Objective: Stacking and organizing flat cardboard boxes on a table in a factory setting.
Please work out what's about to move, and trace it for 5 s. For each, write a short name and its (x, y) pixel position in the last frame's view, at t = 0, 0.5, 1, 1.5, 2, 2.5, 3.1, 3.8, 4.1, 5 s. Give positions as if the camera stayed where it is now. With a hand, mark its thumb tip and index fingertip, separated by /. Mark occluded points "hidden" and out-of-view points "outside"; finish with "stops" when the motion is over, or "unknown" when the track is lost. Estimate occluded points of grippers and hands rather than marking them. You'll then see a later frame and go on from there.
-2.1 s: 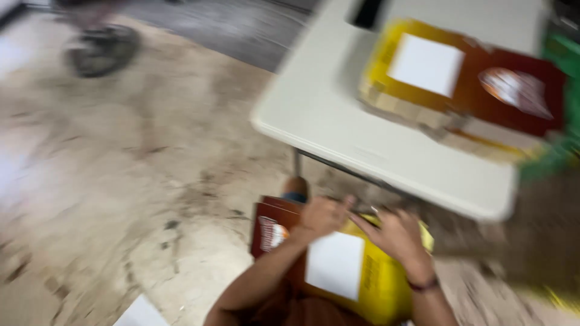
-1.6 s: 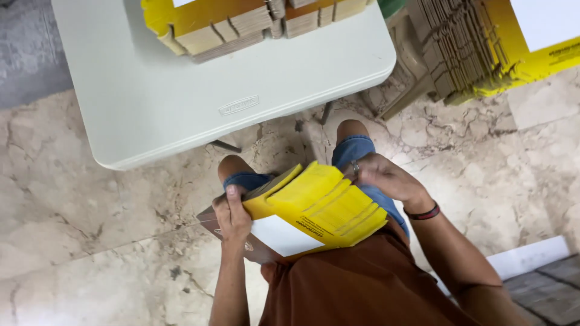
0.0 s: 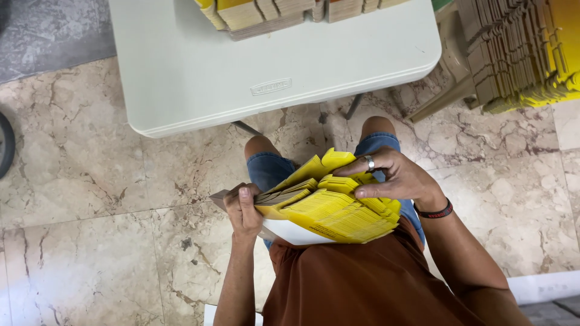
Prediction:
bundle of flat yellow-brown cardboard boxes: (304, 206) (269, 230) (298, 201) (314, 200) stops
left hand: (240, 189)/(262, 201) (254, 199)/(262, 221) (264, 180)/(266, 204) (255, 177)/(274, 195) (252, 181)/(272, 194) (250, 183)/(271, 198) (250, 195)/(273, 193) (252, 194)/(273, 194) stops

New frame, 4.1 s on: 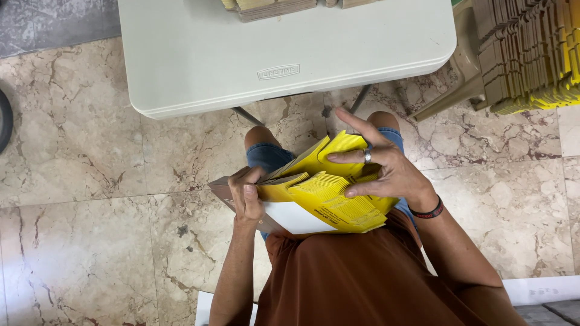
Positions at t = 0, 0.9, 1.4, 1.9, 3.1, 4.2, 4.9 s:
left hand: (247, 184)/(268, 185) (249, 185)/(270, 186) (254, 182)/(273, 186) (255, 183)/(273, 185) (258, 179)/(274, 185) (259, 186)/(275, 187) (261, 186)/(274, 187)
right hand: (344, 196)/(332, 161) (347, 180)/(338, 154) (358, 173)/(327, 168) (342, 195)/(327, 168) (340, 170)/(321, 163) (338, 193)/(324, 166) (332, 202)/(320, 174)

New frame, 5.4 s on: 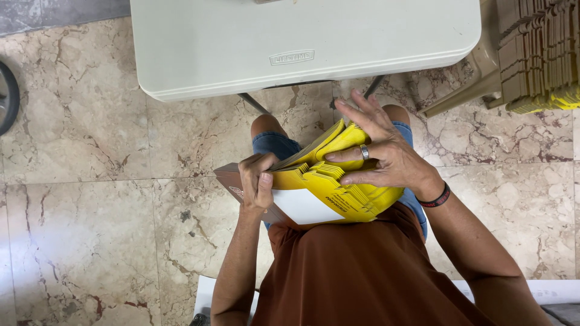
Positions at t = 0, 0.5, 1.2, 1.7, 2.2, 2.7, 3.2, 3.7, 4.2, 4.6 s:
bundle of flat yellow-brown cardboard boxes: (308, 181) (315, 182) (337, 171) (338, 170) (347, 166) (347, 169) (340, 167) (344, 161) (346, 125) outside
single flat yellow-brown cardboard box: hidden hidden outside outside outside outside (328, 162) hidden hidden hidden
left hand: (267, 170)/(280, 173) (288, 164)/(285, 165) (383, 125)/(358, 136) (377, 126)/(369, 127) (364, 122)/(365, 113) (348, 127)/(349, 109) (242, 162)/(246, 147) (289, 146)/(272, 148) (249, 143)/(232, 120) (214, 16)/outside
right hand: (338, 179)/(328, 160) (358, 176)/(361, 134) outside outside outside outside (380, 218)/(385, 210) (416, 133)/(418, 138) (452, 113)/(456, 108) outside

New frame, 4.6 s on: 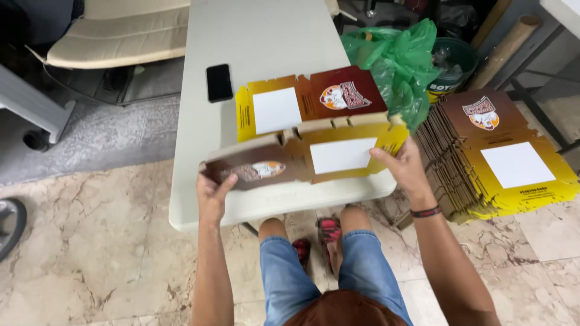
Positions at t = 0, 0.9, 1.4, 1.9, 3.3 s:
bundle of flat yellow-brown cardboard boxes: (304, 154) (303, 155) (298, 138) (301, 89) (303, 98)
left hand: (235, 177)/(218, 161) (233, 181)/(210, 161) (234, 169)/(218, 150) (237, 95)/(231, 84) (249, 99)/(234, 116)
right hand: (370, 151)/(380, 129) (389, 149)/(386, 134) (389, 124)/(387, 114) (367, 63)/(371, 63) (354, 70)/(376, 88)

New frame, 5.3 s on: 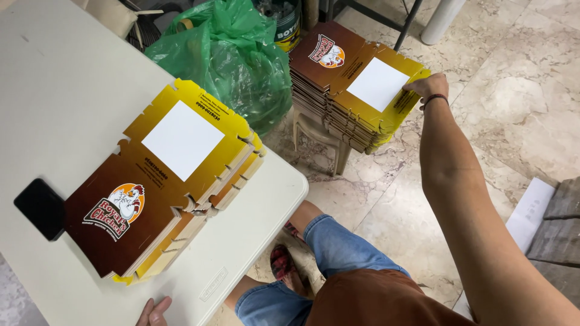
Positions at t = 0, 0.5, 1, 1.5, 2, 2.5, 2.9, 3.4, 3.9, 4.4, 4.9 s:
bundle of flat yellow-brown cardboard boxes: (358, 74) (358, 76) (358, 72) (427, 136) (368, 291) (341, 313) (346, 290) (277, 302) (192, 279) (191, 272) (180, 277)
right hand: (405, 84)/(422, 87) (403, 86)/(428, 85) (400, 74)/(405, 68) (545, 140)/(550, 106) (432, 245)/(421, 233) (384, 247)/(375, 240) (388, 240)/(367, 222) (334, 229)/(329, 224) (256, 195)/(250, 159) (258, 182)/(262, 173) (253, 191)/(260, 176)

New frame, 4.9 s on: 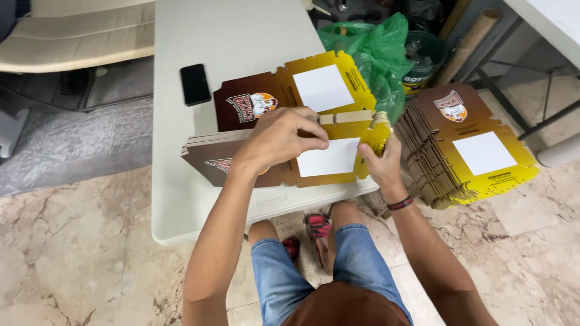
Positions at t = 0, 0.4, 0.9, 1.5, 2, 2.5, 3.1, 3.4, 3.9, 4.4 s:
bundle of flat yellow-brown cardboard boxes: (288, 152) (289, 147) (291, 149) (293, 154) (291, 156) (288, 153) (297, 156) (301, 152) (297, 142) (291, 162)
left hand: (327, 148)/(328, 144) (327, 148)/(326, 144) (313, 157)/(324, 150) (311, 153)/(328, 155) (313, 158)/(328, 159) (316, 163)/(327, 159) (322, 175)/(333, 170) (330, 166)/(336, 167) (316, 142)/(334, 109) (222, 193)/(184, 164)
right hand: (358, 140)/(367, 135) (322, 147)/(327, 136) (343, 144)/(342, 146) (355, 262)/(355, 276) (368, 243)/(364, 260) (405, 224)/(398, 237) (558, 126)/(550, 120) outside (370, 148)/(379, 111) (358, 152)/(369, 132)

